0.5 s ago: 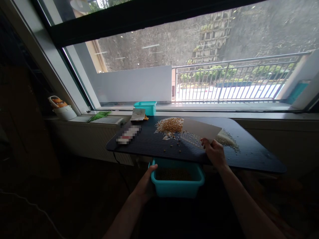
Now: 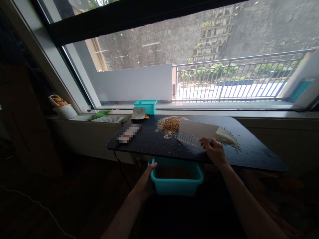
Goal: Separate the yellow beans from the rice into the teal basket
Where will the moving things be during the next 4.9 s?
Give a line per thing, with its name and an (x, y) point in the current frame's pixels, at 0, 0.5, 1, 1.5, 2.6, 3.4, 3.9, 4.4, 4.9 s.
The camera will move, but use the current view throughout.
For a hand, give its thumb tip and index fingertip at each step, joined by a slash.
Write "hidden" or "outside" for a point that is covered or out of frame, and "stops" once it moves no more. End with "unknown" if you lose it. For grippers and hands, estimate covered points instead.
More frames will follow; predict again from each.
teal plastic basket: (176, 177) (173, 176) (154, 172) (153, 172) (162, 174) (165, 175) (166, 175) (164, 175) (171, 177)
white slotted plastic scraper: (196, 133) (195, 134) (161, 130) (162, 130) (177, 128) (177, 131) (177, 130) (164, 143) (194, 124)
left hand: (157, 162)/(164, 165) (154, 162)/(162, 163) (136, 161)/(143, 162) (136, 162)/(142, 162) (144, 162)/(152, 163) (146, 162)/(154, 164) (146, 162)/(155, 163) (146, 163)/(154, 163) (151, 163)/(159, 165)
right hand: (202, 138)/(201, 144) (203, 138)/(202, 143) (167, 134)/(168, 140) (169, 135)/(171, 141) (184, 133)/(186, 140) (184, 136)/(186, 142) (184, 136)/(186, 142) (173, 148)/(172, 152) (198, 130)/(198, 134)

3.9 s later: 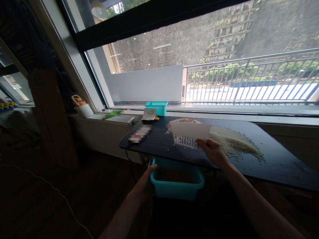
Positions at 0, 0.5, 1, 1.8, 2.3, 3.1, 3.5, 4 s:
teal plastic basket: (176, 180) (175, 180) (183, 183) (186, 184) (182, 184) (178, 181) (180, 181) (186, 184)
white slotted plastic scraper: (189, 134) (176, 147) (209, 128) (199, 130) (199, 134) (180, 147) (215, 128) (200, 121)
left hand: (157, 164)/(165, 166) (157, 165)/(164, 166) (162, 166)/(169, 168) (165, 166)/(172, 169) (163, 166)/(170, 169) (159, 165)/(166, 168) (160, 165)/(168, 167) (166, 165)/(172, 169)
right hand: (197, 140)/(199, 147) (186, 152)/(184, 156) (213, 134)/(212, 139) (206, 134)/(205, 138) (208, 139)/(206, 143) (192, 153)/(190, 156) (220, 136)/(217, 136) (208, 121)/(205, 123)

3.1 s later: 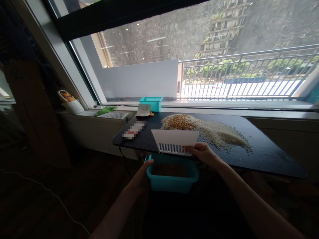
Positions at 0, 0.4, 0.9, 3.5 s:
teal plastic basket: (172, 174) (174, 175) (179, 177) hidden
white slotted plastic scraper: (174, 141) (208, 122) (194, 116) hidden
left hand: (154, 160)/(160, 162) (155, 159)/(162, 162) (160, 160)/(167, 163) unknown
right hand: (185, 147)/(184, 150) (212, 130)/(210, 130) (202, 116)/(199, 117) unknown

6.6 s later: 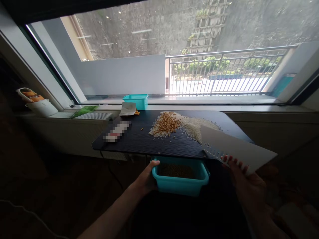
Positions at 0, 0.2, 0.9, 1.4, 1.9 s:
teal plastic basket: (179, 176) (193, 179) (135, 169) (132, 169) (150, 171)
white slotted plastic scraper: (221, 148) (234, 156) (189, 138) (168, 148) (214, 140)
left hand: (160, 160)/(169, 164) (169, 159)/(178, 165) (118, 159)/(127, 161) (115, 157)/(122, 160) (132, 157)/(139, 161)

